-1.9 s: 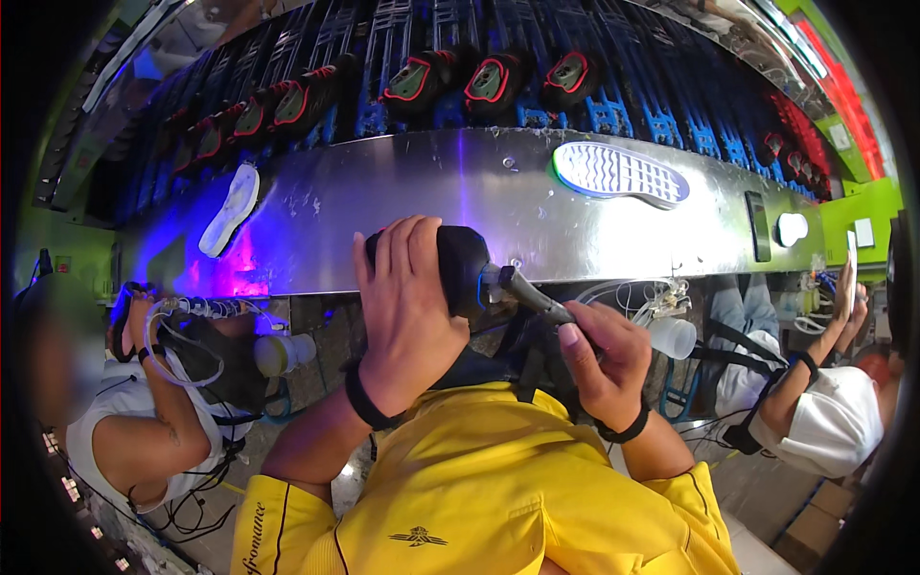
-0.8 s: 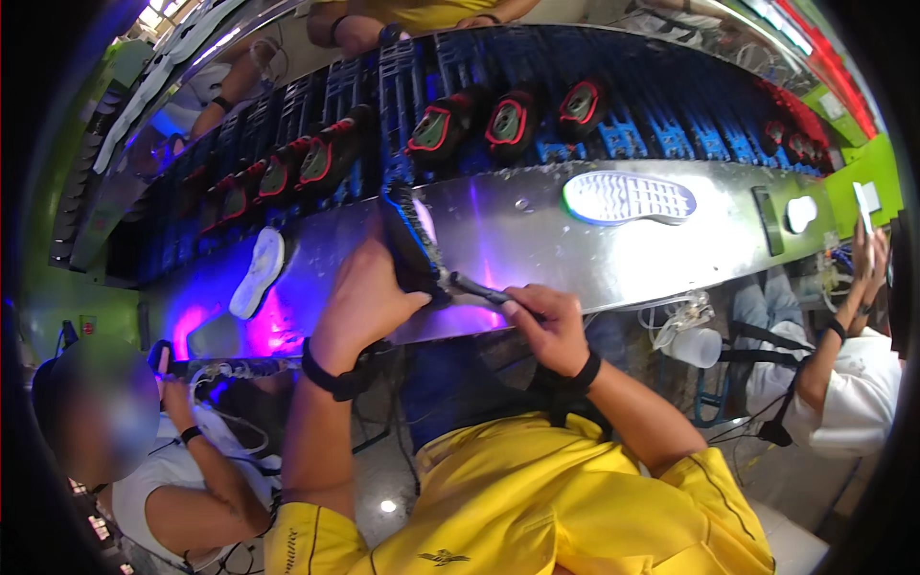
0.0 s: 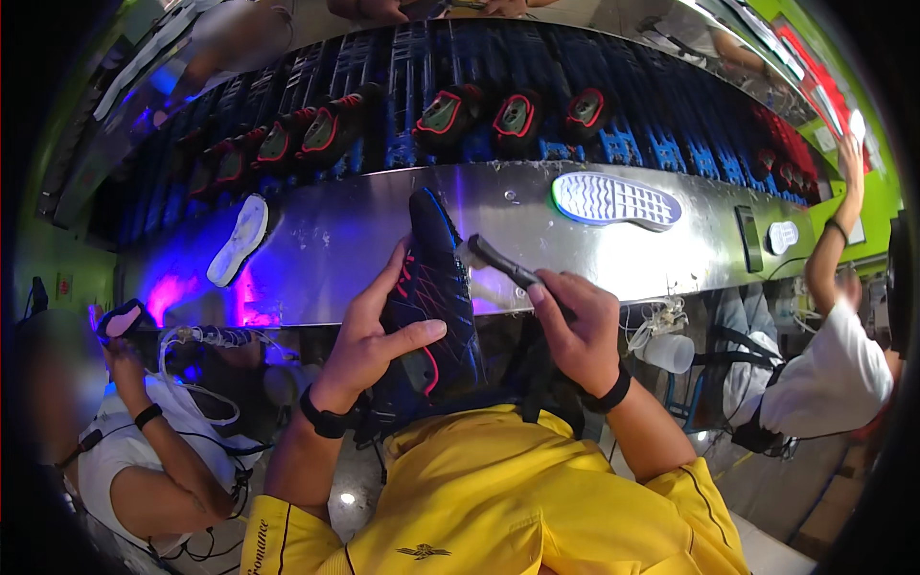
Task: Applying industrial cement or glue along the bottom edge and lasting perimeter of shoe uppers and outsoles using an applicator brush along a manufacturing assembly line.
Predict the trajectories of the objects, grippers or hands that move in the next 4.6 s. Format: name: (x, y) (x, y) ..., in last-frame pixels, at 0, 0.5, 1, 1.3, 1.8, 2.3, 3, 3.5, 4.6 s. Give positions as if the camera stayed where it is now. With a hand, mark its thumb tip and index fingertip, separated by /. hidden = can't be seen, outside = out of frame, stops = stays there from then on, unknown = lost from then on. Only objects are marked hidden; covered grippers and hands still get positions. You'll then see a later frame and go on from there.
black-handled glue brush: (509, 267) (515, 318) (539, 315) (548, 287) (555, 253) (556, 277) (527, 280) (593, 232) (557, 253)
black shoe upper with red trim: (436, 295) (430, 288) (439, 279) (450, 282) (455, 279) (458, 294) (468, 272) (447, 99) (448, 71)
black shoe upper with red trim: (282, 141) (282, 141) (282, 141) (282, 141) (282, 141) (282, 141) (282, 141) (282, 141) (317, 183)
left hand: (441, 326)/(416, 236) (433, 305)/(414, 229) (424, 261)/(423, 225) (413, 240)/(432, 243) (410, 266)/(461, 287) (430, 290)/(472, 315) (412, 257)/(459, 243) (461, 81)/(446, 56) (299, 171)/(304, 158)
right hand: (532, 293)/(533, 280) (550, 338)/(546, 320) (581, 336)/(577, 319) (599, 310)/(597, 288) (609, 273)/(606, 245) (590, 291)/(586, 268) (563, 291)/(565, 280) (609, 257)/(605, 261) (576, 284)/(568, 287)

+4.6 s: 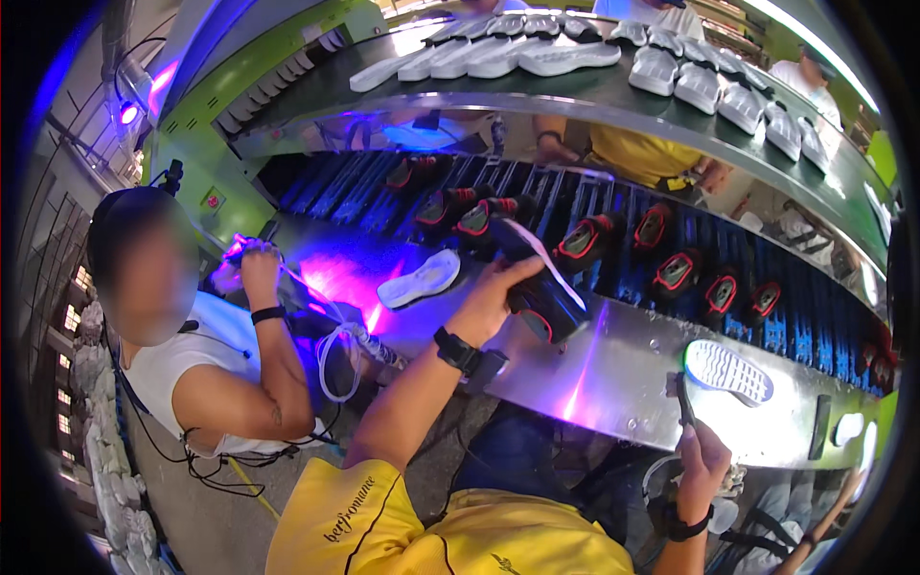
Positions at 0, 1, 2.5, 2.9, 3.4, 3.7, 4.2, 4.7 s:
black-handled glue brush: (684, 402) (574, 401) (620, 444) (624, 405) (593, 383) (577, 390) (601, 386) (621, 412)
black shoe upper with red trim: (539, 280) (520, 420) (567, 405) (570, 379) (553, 334) (535, 322) (547, 385) (559, 410)
left hand: (531, 265)/(532, 252) (531, 441)/(527, 407) (564, 415)/(576, 367) (558, 397)/(579, 345) (548, 377)/(558, 324) (528, 370)/(531, 299) (546, 401)/(533, 324) (560, 434)/(558, 351)
right hand: (688, 429)/(680, 430) (586, 418)/(584, 419) (630, 469)/(633, 456) (643, 429)/(646, 411) (600, 403)/(602, 390) (587, 410)/(591, 402) (616, 418)/(615, 411) (636, 438)/(638, 428)

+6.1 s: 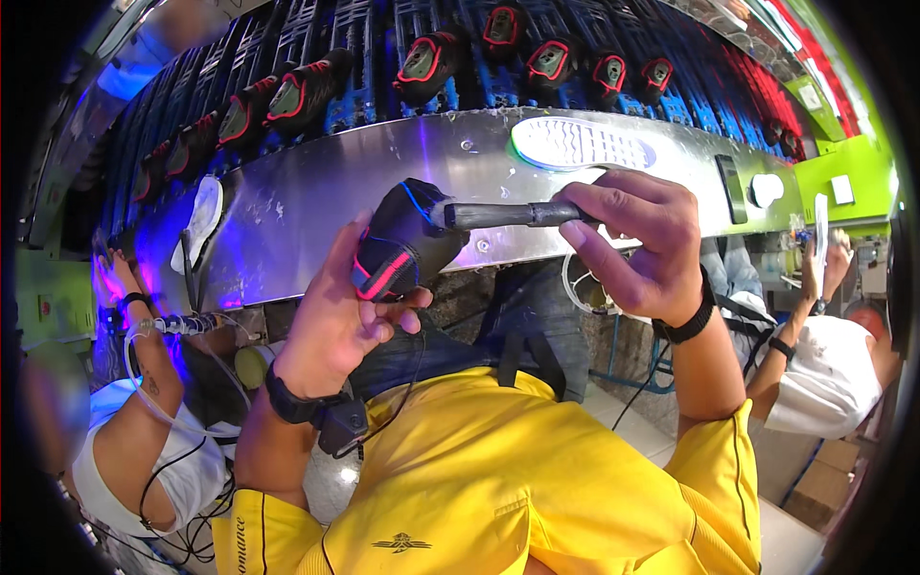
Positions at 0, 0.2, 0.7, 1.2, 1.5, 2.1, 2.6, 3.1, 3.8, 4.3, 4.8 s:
black-handled glue brush: (499, 216) (504, 205) (512, 222) (533, 220) (519, 218) (522, 236) (528, 230) (513, 203) (578, 177) (568, 182) (547, 190)
black shoe upper with red trim: (410, 240) (399, 245) (408, 257) (421, 254) (422, 254) (415, 255) (434, 255) (441, 265) (406, 58) (421, 50) (421, 50)
black shoe upper with red trim: (246, 112) (246, 112) (246, 112) (246, 112) (246, 112) (246, 112) (246, 112) (246, 112) (246, 112) (246, 112) (272, 111)
left hand: (360, 242)/(391, 230) (376, 252)/(414, 255) (396, 262)/(429, 281) (391, 254)/(435, 276) (387, 252)/(435, 274) (402, 261)/(442, 283) (412, 259)/(452, 286) (370, 243)/(441, 245) (415, 56)/(398, 27) (355, 36)/(352, 21) (265, 98)/(269, 95)
right hand: (570, 235)/(566, 199) (565, 223)/(560, 190) (557, 240)/(549, 208) (569, 240)/(566, 212) (569, 235)/(566, 204) (558, 252)/(558, 230) (562, 249)/(561, 224) (532, 222)/(532, 211) (588, 213)/(586, 205) (579, 216)/(577, 210) (551, 232)/(558, 215)

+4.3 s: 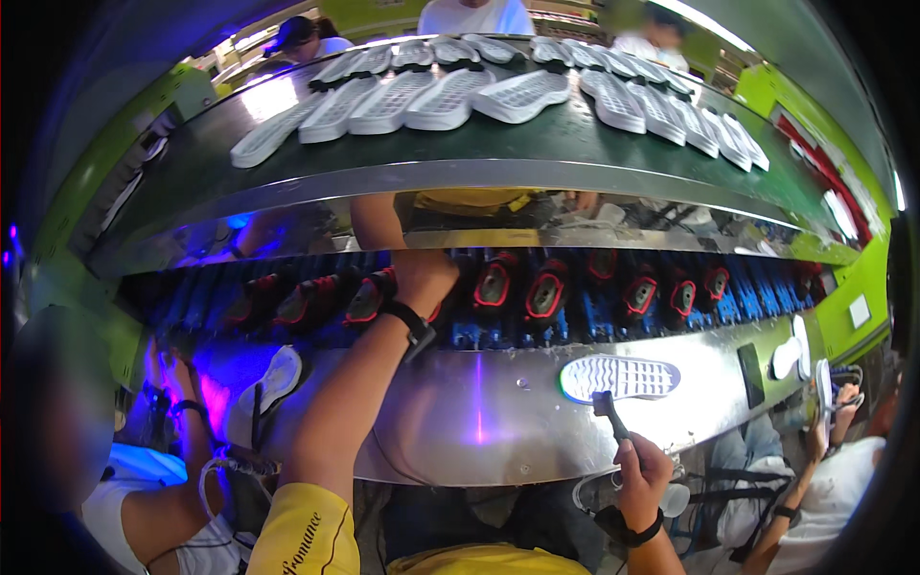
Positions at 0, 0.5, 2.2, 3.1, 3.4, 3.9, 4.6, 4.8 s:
black-handled glue brush: (614, 418) (596, 432) (461, 493) (512, 501) (488, 462) (468, 448) (479, 435) (482, 455)
black shoe upper with red trim: (372, 296) (366, 317) (410, 504) (447, 478) (432, 446) (414, 408) (420, 470) (421, 479)
left hand: (445, 256)/(443, 239) (365, 306)/(366, 299) (426, 515)/(406, 488) (451, 491)/(445, 443) (435, 465)/(430, 419) (420, 449)/(411, 395) (421, 498)/(400, 417) (423, 510)/(408, 426)
right hand: (620, 447)/(619, 440) (595, 466)/(602, 450) (482, 507)/(479, 509) (534, 524)/(534, 509) (515, 481)/(511, 464) (479, 464)/(479, 450) (500, 458)/(498, 451) (503, 476)/(502, 466)

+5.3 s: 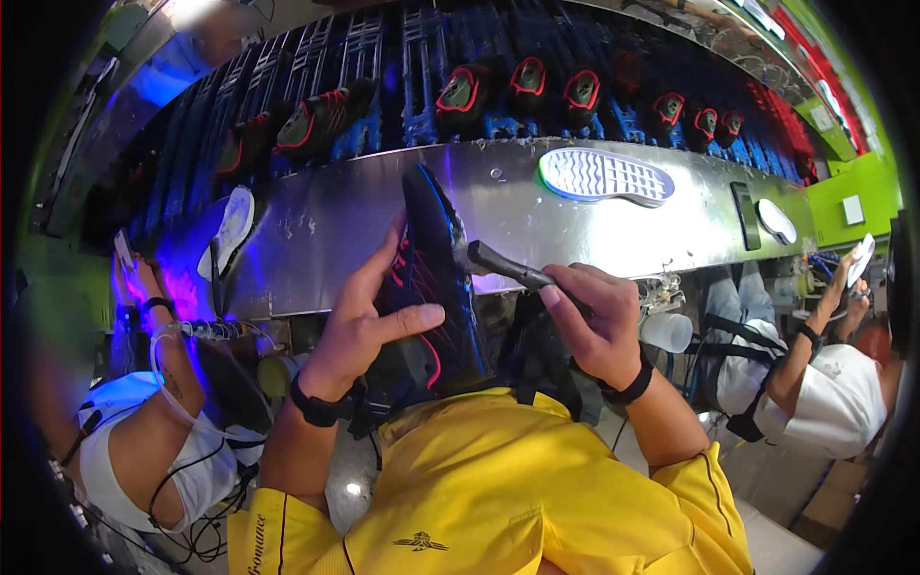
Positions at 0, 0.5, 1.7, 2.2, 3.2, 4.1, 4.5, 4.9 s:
black-handled glue brush: (507, 267) (528, 302) (556, 222) (561, 247) (571, 215) (553, 220) (523, 242) (452, 261)
black shoe upper with red trim: (436, 280) (421, 248) (455, 253) (460, 271) (412, 82) (399, 102) stops
black shoe upper with red trim: (244, 145) (244, 145) (244, 145) (244, 145) (244, 145) (217, 151) (281, 228) (341, 309)
left hand: (441, 314)/(414, 215) (415, 252)/(399, 186) (421, 254)/(473, 275) (420, 266)/(477, 287) (426, 103)/(424, 80) (253, 132)/(252, 134) (356, 241)/(323, 195) (387, 321)/(348, 273)
right hand: (547, 291)/(543, 273) (564, 320)/(559, 304) (604, 239)/(598, 207) (590, 262)/(584, 244) (584, 244)/(587, 238) (573, 248)/(565, 249) (538, 274)/(541, 267) (474, 281)/(471, 293)

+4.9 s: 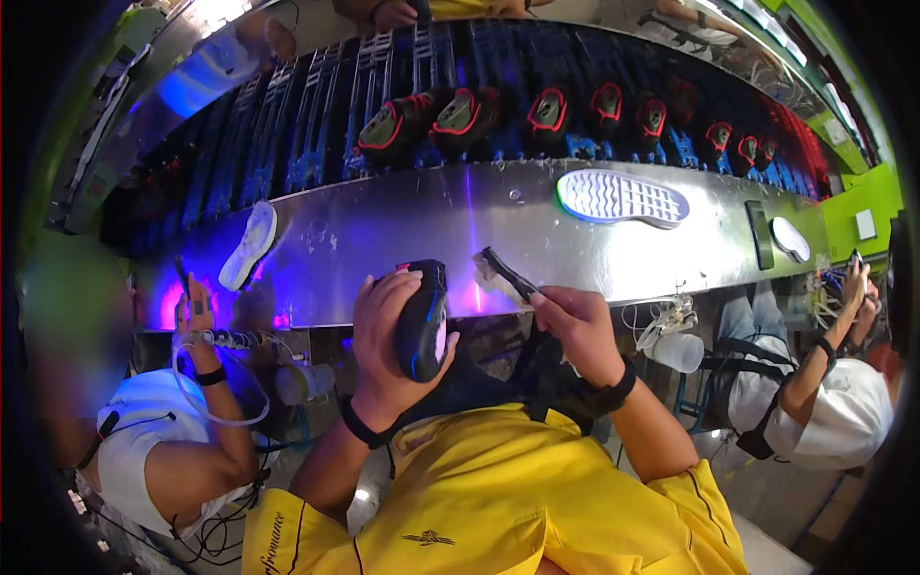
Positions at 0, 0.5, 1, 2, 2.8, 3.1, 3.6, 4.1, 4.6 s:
black-handled glue brush: (510, 277) (466, 303) (470, 334) (533, 321) (456, 273) (461, 284) (457, 276) (460, 290) (469, 325)
black shoe upper with red trim: (420, 319) (410, 346) (410, 350) (451, 298) (393, 233) (385, 232) (396, 296) (394, 293) (382, 277)
left hand: (446, 334)/(415, 284) (434, 360)/(404, 330) (434, 361)/(403, 329) (451, 310)/(438, 252) (407, 279)/(387, 219) (392, 278)/(362, 211) (399, 315)/(379, 242) (395, 328)/(376, 243) (368, 283)/(361, 230)
right hand: (533, 297)/(528, 309) (488, 320)/(485, 325) (497, 355)/(494, 354) (562, 349)/(561, 328) (475, 292)/(474, 277) (478, 306)/(480, 294) (480, 301)/(481, 289) (486, 311)/(489, 297) (497, 342)/(499, 325)

